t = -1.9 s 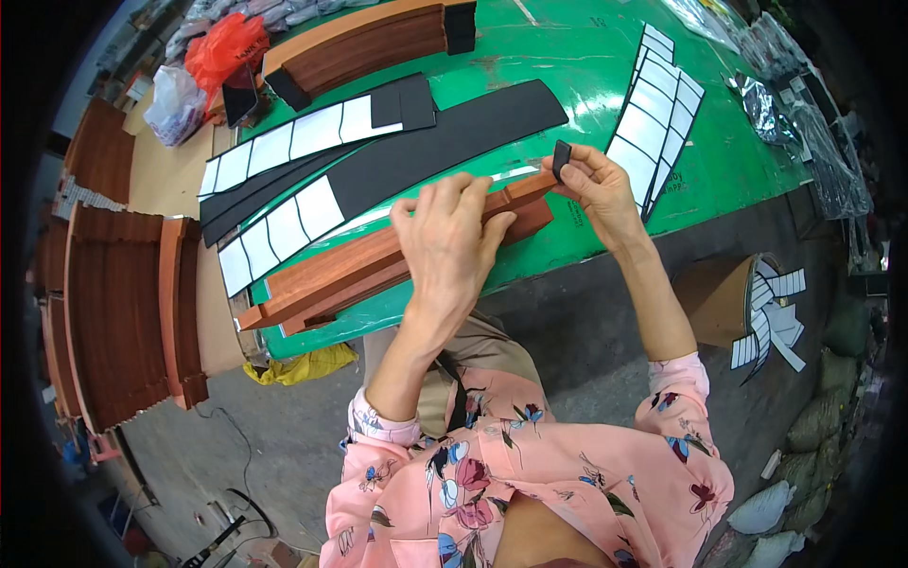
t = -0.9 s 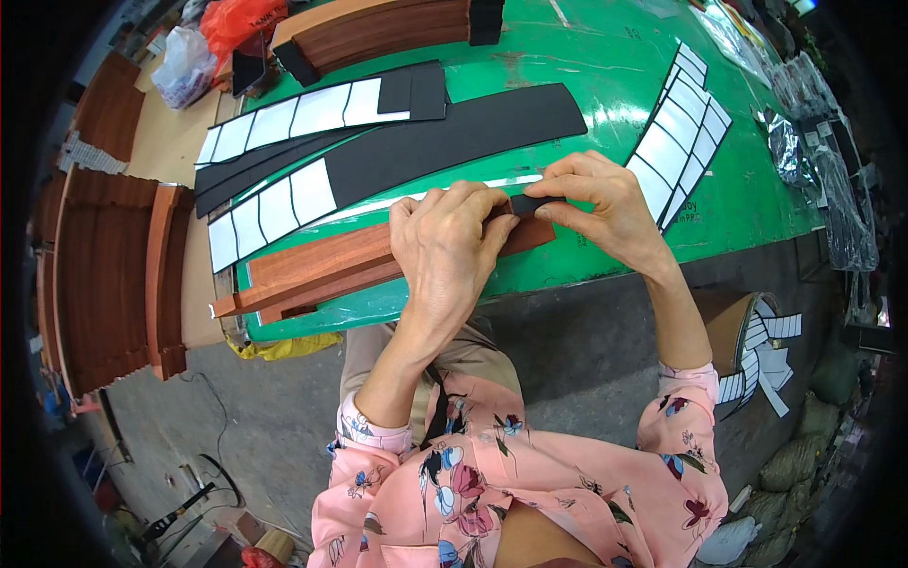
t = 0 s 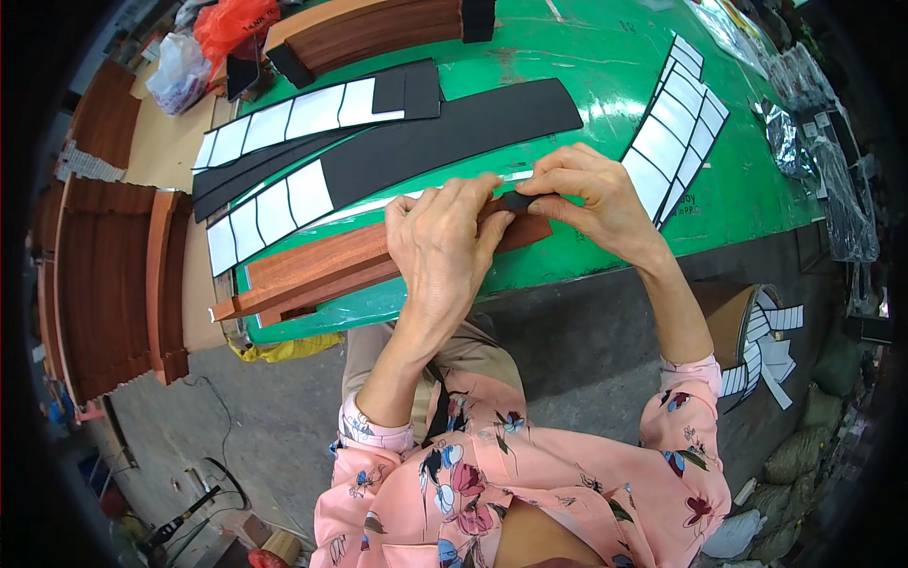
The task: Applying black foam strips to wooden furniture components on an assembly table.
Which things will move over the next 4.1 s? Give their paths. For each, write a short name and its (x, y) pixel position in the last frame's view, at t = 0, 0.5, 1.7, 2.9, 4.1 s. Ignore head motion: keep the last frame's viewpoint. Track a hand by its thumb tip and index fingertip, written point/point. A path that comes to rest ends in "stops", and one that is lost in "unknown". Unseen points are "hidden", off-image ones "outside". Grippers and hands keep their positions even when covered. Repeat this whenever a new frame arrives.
curved wooden piece: (380, 258) (383, 255) (355, 266) (336, 266) (332, 265)
small black foam strip: (516, 203) (534, 193) (527, 199) stops
left hand: (501, 217)/(494, 201) (501, 215)/(508, 196) (450, 306)/(464, 285) (261, 320)/(248, 305) (311, 228)/(320, 215)
right hand: (536, 212)/(525, 185) (551, 206)/(545, 180) (563, 149)/(556, 127) (372, 191)/(350, 195) (377, 199)/(348, 201)

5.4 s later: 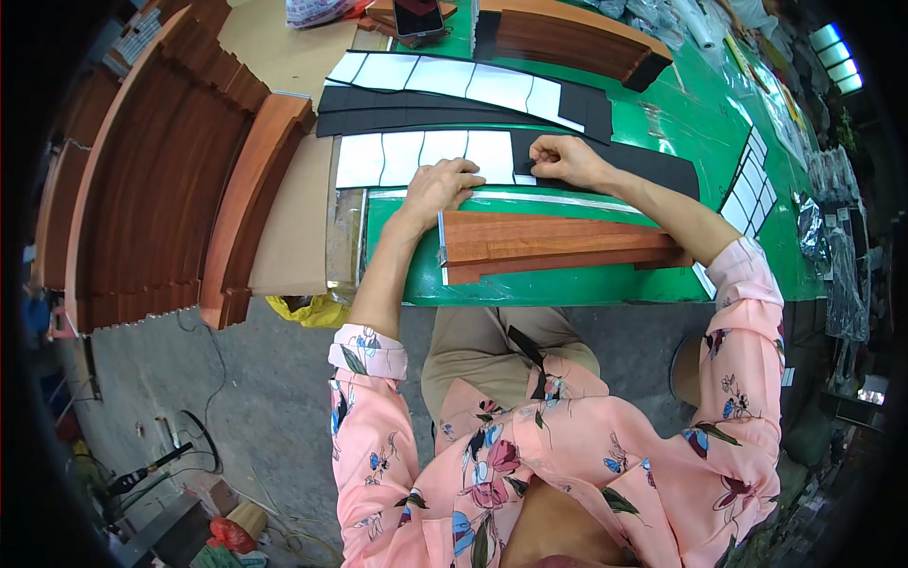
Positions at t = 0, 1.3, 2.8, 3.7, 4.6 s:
curved wooden piece: (567, 244) (567, 244) (558, 237) (610, 247) (609, 250)
small black foam strip: (525, 153) (524, 318) (576, 221) (474, 264) (471, 264)
left hand: (468, 194)/(478, 183) (504, 320)/(466, 281) (461, 265)/(444, 235) (472, 279)/(456, 253) (473, 279)/(457, 254)
right hand: (535, 170)/(536, 162) (540, 331)/(552, 301) (575, 243)/(571, 214) (494, 275)/(486, 259) (492, 275)/(484, 259)

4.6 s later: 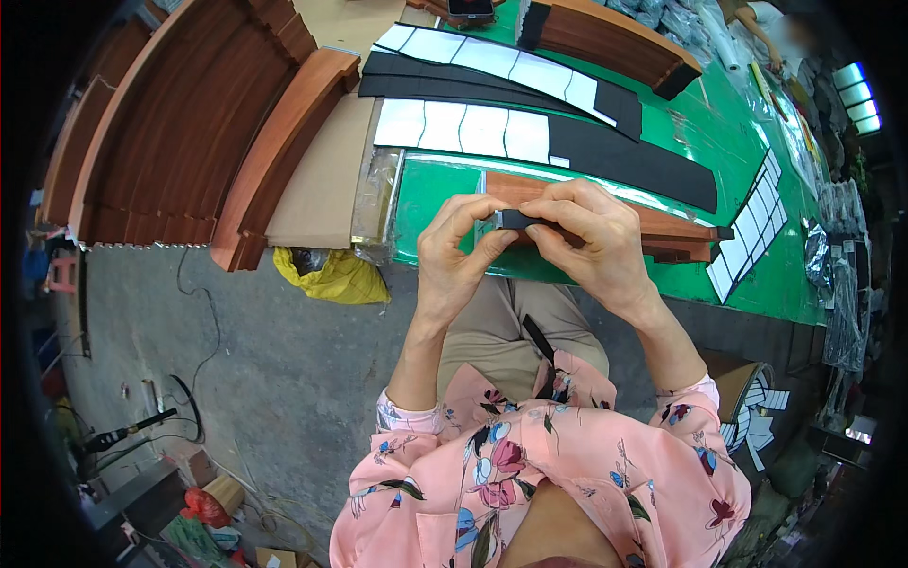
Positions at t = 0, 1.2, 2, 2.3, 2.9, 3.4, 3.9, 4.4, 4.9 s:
curved wooden piece: (645, 224) (623, 231) (622, 18) (613, 21) (616, 22) (628, 20) stops
curved wooden piece: (536, 189) (536, 189) (536, 189) (536, 189) (536, 189) (536, 189) (536, 189) (569, 241) (571, 253)
small black foam strip: (724, 233) (723, 237) (698, 73) (688, 72) (687, 71) hidden hidden hidden hidden
small black foam strip: (516, 219) (482, 228) (530, 1) (523, 6) (526, 6) hidden hidden hidden hidden
left hand: (516, 235)/(503, 209) (437, 222)/(449, 215) outside outside outside outside (485, 240)/(489, 211) (489, 256)/(497, 223) (477, 258)/(493, 228)
right hand: (537, 231)/(533, 212) (726, 230)/(711, 231) (711, 71)/(713, 61) (697, 69)/(698, 60) (697, 65)/(698, 57) (710, 76)/(716, 66) (637, 157)/(636, 159) (561, 158)/(565, 151) (575, 147)/(570, 142)

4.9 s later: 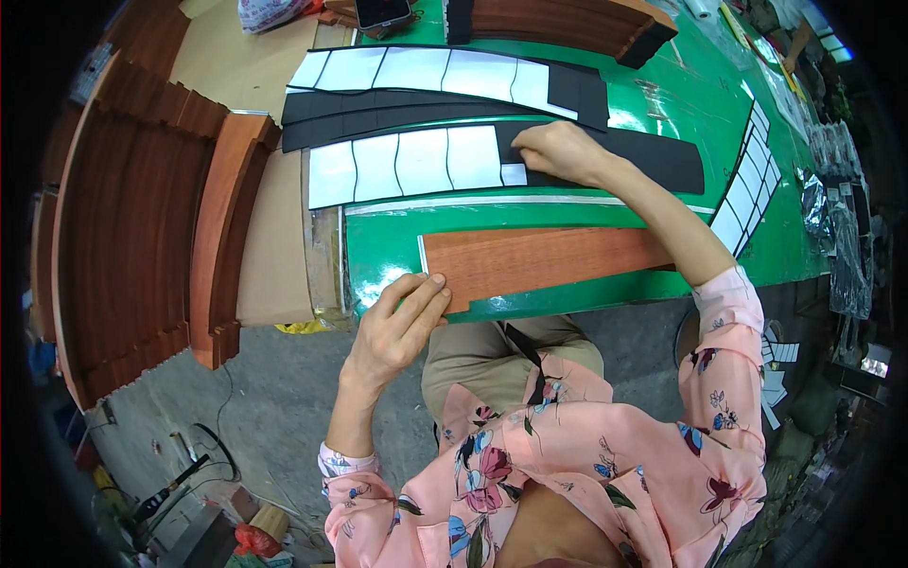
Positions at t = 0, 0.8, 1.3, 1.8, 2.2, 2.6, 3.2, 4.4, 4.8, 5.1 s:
curved wooden piece: (546, 258) (575, 244) (558, 237) (639, 249) (629, 249) (628, 249) (626, 247) (575, 249) (575, 265) (575, 265)
small black foam strip: (511, 145) (725, 242) (701, 224) (481, 271) (466, 280) (459, 276) (457, 276) (459, 274) (463, 282) (463, 282)
small black foam strip: hidden hidden hidden hidden hidden hidden hidden (600, 101) (558, 89) (551, 88)
left hand: (435, 318)/(442, 292) (423, 295)/(422, 280) (405, 240)/(415, 231) (455, 282)/(441, 256) (465, 285)/(448, 260) (462, 282)/(450, 258) (464, 285)/(450, 261) (437, 284)/(438, 268) (467, 165)/(471, 147) (488, 137)/(497, 111)
right hand: (530, 154)/(523, 147) (722, 245)/(715, 253) (704, 225)/(701, 224) (505, 274)/(488, 249) (491, 279)/(473, 263) (488, 278)/(469, 261) (486, 279)/(467, 262) (592, 207)/(572, 172) (566, 113)/(570, 102) (560, 113)/(564, 105)

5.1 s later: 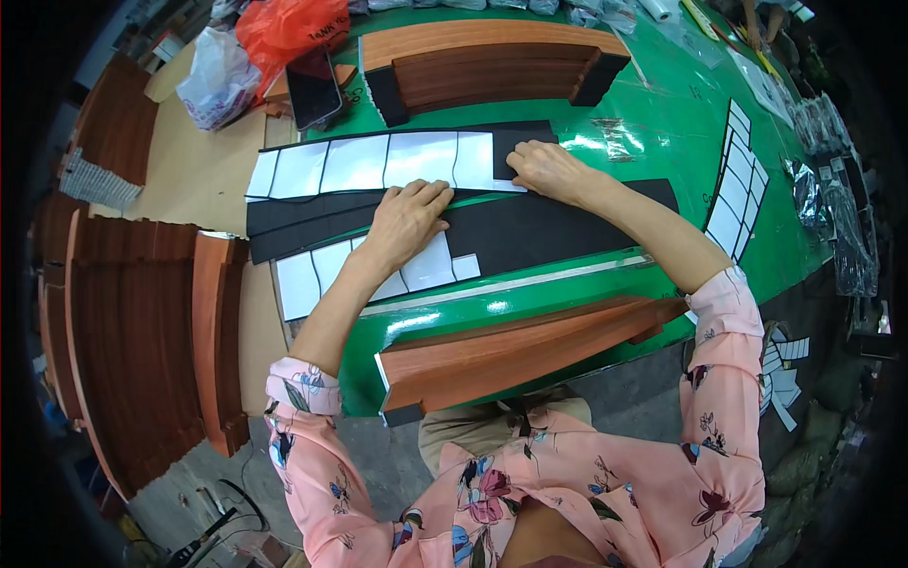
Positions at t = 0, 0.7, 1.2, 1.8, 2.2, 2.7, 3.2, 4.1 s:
curved wooden piece: (536, 355) (536, 355) (522, 338) (526, 338) (532, 341) (541, 345) (549, 349) (568, 353)
small black foam strip: (505, 155) (674, 185) (692, 314) (667, 313) (667, 313) (668, 314) (665, 313) (674, 308)
left hand: (444, 224)/(450, 194) (397, 308)/(409, 267) (645, 325)/(647, 303) (646, 317)/(642, 303) (648, 319)/(642, 304) (647, 317)/(644, 302) (647, 318)/(642, 303) (646, 319)/(660, 312)
right hand: (519, 179)/(522, 169) (676, 193)/(656, 177) (689, 316)/(690, 297) (672, 312)/(672, 298) (671, 309)/(671, 297) (673, 311)/(672, 297) (670, 312)/(669, 296) (672, 303)/(678, 290)

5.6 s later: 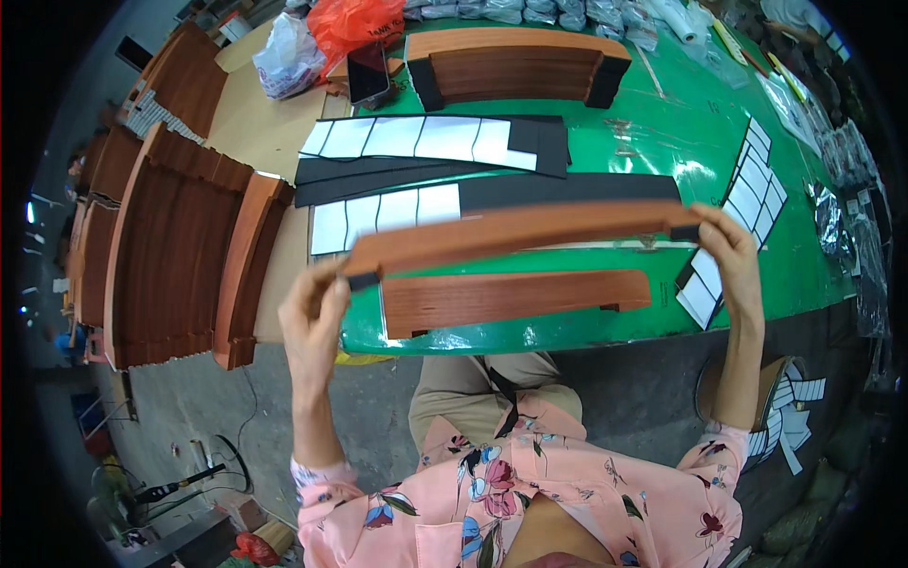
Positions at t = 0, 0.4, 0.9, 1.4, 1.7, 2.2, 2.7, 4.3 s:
curved wooden piece: (522, 230) (517, 20) (514, 47) stops
curved wooden piece: (518, 297) (518, 297) (518, 297) (495, 295) (487, 295) (487, 283) (518, 288) (480, 305)
small black foam strip: (363, 281) (409, 61) hidden hidden hidden hidden hidden hidden
small black foam strip: (684, 233) (640, 57) hidden hidden hidden hidden hidden hidden
small black foam strip: hidden hidden (465, 190) (467, 199) (471, 198) (539, 170) (680, 262) (421, 383)
left hand: (344, 276)/(347, 257) (394, 65)/(394, 50) (398, 95)/(391, 74) (406, 353)/(400, 323) (396, 345)/(397, 317) (385, 322)/(387, 297) (366, 304)/(369, 289) (413, 378)/(403, 370)
right hand: (700, 223)/(689, 207) (657, 64)/(657, 49) (658, 65)/(664, 53) (488, 220)/(486, 210) (488, 211)/(486, 208) (557, 177)/(548, 172) (688, 260)/(681, 248) (444, 382)/(434, 366)

